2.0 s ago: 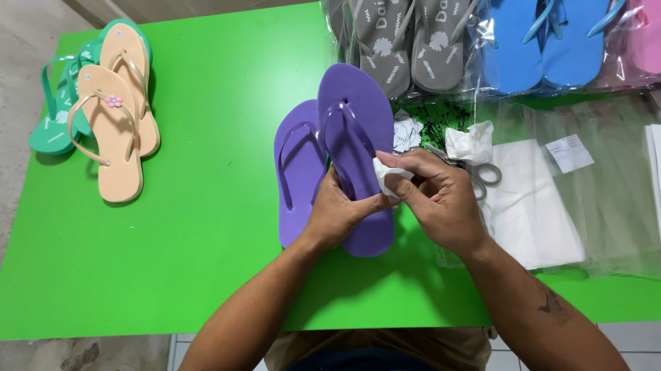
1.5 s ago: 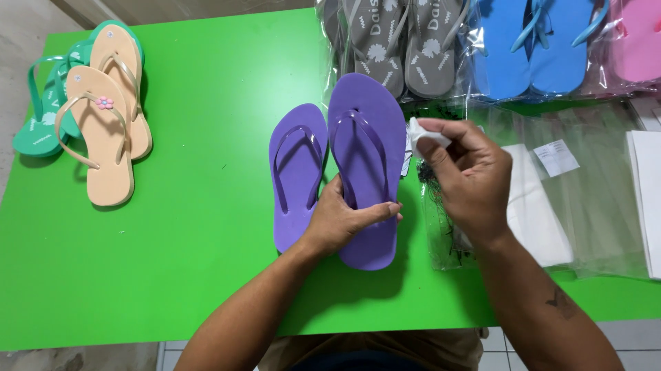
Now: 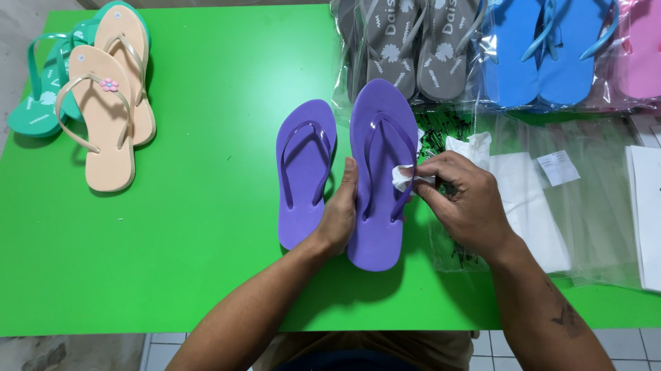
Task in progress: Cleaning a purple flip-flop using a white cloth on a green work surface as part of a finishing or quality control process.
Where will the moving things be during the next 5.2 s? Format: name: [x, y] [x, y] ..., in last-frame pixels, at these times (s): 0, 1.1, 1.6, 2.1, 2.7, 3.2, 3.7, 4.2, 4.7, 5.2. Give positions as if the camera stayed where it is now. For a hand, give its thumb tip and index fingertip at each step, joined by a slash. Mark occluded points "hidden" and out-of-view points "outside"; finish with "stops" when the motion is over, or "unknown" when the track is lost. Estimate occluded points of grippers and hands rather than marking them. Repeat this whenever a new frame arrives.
purple flip-flop (right foot): [381, 173] [390, 188] [389, 182] [381, 183] [368, 168] [373, 170] [365, 164] [346, 149] [323, 137] [372, 158]
small crumpled white cloth: [406, 178] [381, 137] [375, 185] [372, 149] [420, 155] [383, 143] [385, 151] [363, 179] [344, 215] [416, 91]
left hand: [395, 190]/[391, 163] [406, 208]/[396, 202] [403, 205]/[399, 195] [401, 205]/[391, 189] [388, 186]/[383, 184] [386, 186]/[395, 169] [344, 167]/[394, 160] [316, 149]/[360, 139] [300, 144]/[356, 148] [369, 165]/[386, 183]
right hand: [413, 180]/[411, 170] [394, 139]/[384, 127] [388, 192]/[374, 179] [386, 149]/[372, 141] [416, 157]/[420, 144] [391, 145]/[385, 130] [394, 155]/[387, 141] [368, 185]/[366, 176] [353, 217]/[345, 211] [421, 93]/[423, 73]

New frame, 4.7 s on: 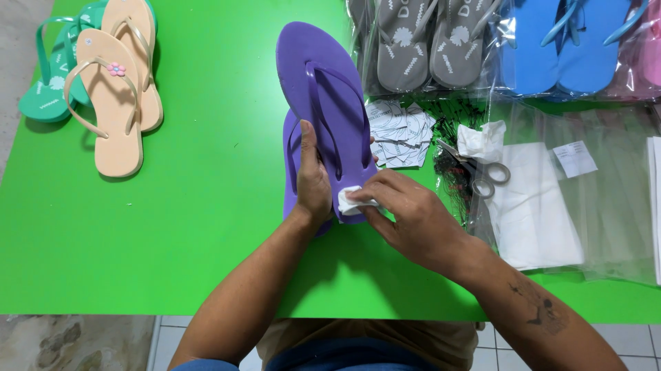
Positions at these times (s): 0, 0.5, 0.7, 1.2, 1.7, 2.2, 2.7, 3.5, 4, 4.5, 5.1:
purple flip-flop (right foot): [330, 122] [380, 144] [377, 143] [352, 131] [378, 151] [382, 159] [362, 146] [308, 127] [294, 132] [307, 130] [399, 225]
small crumpled white cloth: [351, 201] [427, 73] [407, 83] [400, 145] [452, 55] [423, 56] [413, 88] [377, 184] [371, 196] [365, 225] [461, 135]
left hand: [307, 129]/[364, 133] [377, 150]/[394, 170] [379, 154]/[392, 171] [360, 135]/[375, 145] [376, 157]/[379, 146] [378, 160]/[379, 158] [362, 142]/[365, 143] [307, 111]/[309, 118] [280, 116]/[282, 131] [301, 114]/[299, 125] [404, 233]/[396, 225]
right hand: [360, 204]/[352, 197] [433, 75]/[435, 54] [416, 88]/[410, 69] [400, 151]/[397, 135] [445, 50]/[442, 34] [421, 63]/[410, 46] [411, 93]/[408, 77] [381, 192]/[371, 177] [372, 196]/[376, 187] [362, 229]/[366, 218] [466, 142]/[459, 126]

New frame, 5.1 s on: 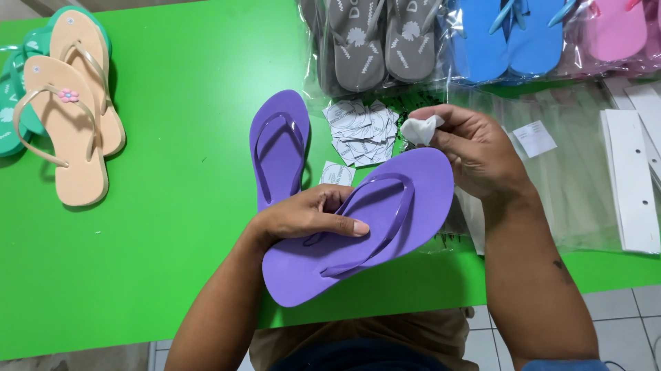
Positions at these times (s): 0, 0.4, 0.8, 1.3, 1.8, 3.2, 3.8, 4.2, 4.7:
purple flip-flop (right foot): [367, 225] [358, 197] [340, 167] [298, 138] [290, 140] [347, 187] [309, 138] [305, 127] [279, 125]
small crumpled white cloth: [420, 129] [433, 118] [401, 139] [352, 187] [362, 208] [398, 139] [395, 162] [404, 148] [377, 177]
left hand: [371, 232]/[365, 225] [365, 197]/[356, 196] [347, 160]/[340, 162] [294, 120]/[287, 127] [296, 142]/[283, 108] [332, 136]/[337, 146] [261, 117]/[267, 127] [252, 120]/[257, 132] [225, 122]/[236, 132]
right hand: [426, 135]/[417, 120] [427, 128]/[429, 106] [396, 147]/[404, 125] [349, 194]/[353, 176] [361, 215]/[356, 199] [393, 145]/[397, 125] [391, 165]/[385, 153] [401, 152]/[405, 134] [372, 183]/[380, 164]

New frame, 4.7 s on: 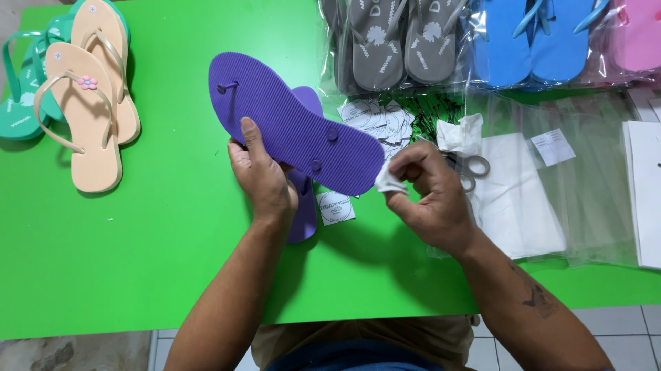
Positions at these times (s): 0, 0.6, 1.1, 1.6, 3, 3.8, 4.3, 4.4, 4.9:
purple flip-flop (right foot): [294, 124] [301, 163] [374, 199] [375, 201] [423, 154] [400, 165] [370, 184] [363, 183] [356, 185]
purple flip-flop (left foot): [302, 191] [302, 191] [302, 191] [302, 191] [299, 166] [302, 178] [301, 204] [302, 208] [294, 204]
small crumpled white cloth: [390, 180] [411, 129] hidden hidden hidden hidden [400, 121] stops
left hand: [240, 118]/[250, 128] [304, 134]/[322, 136] [331, 142]/[374, 152] [371, 171]/[370, 151] [280, 129]/[276, 110] [275, 145]/[282, 121] [279, 169]/[281, 146] [280, 172]/[282, 150] [299, 207]/[269, 130]
right hand: [386, 186]/[394, 168] [421, 142]/[452, 99] [414, 145]/[403, 147] [413, 148]/[407, 148] [453, 138]/[463, 105] [428, 145]/[437, 110] [391, 162]/[397, 128] [382, 162]/[391, 128] [356, 224]/[351, 128]

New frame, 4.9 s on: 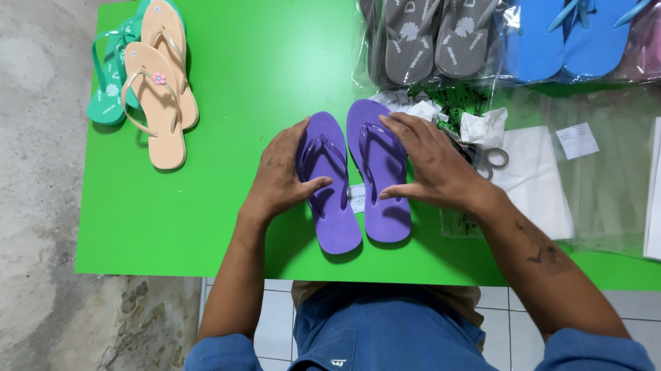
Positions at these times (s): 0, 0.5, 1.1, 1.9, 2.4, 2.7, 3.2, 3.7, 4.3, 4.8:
purple flip-flop (left foot): [328, 182] [333, 180] [335, 182] [331, 168] stops
thin black tag fastener: hidden hidden hidden hidden hidden hidden hidden [424, 112] [452, 120] [468, 73]
left hand: [332, 184]/[309, 119] [339, 191]/[319, 118] [335, 192]/[327, 118] [435, 96]/[436, 109] [438, 91]/[439, 111] [444, 84]/[442, 108] [457, 123]/[451, 128] [445, 98]/[450, 91] [453, 123]/[452, 120] [469, 65]/[467, 67]
right hand: [378, 201]/[379, 119] [380, 212]/[359, 121] [382, 210]/[359, 116] [418, 256]/[425, 240] [420, 249]/[427, 233] [421, 246]/[428, 232] [424, 243]/[429, 232] [424, 239]/[426, 229] [421, 234]/[423, 226] [422, 234]/[422, 227]

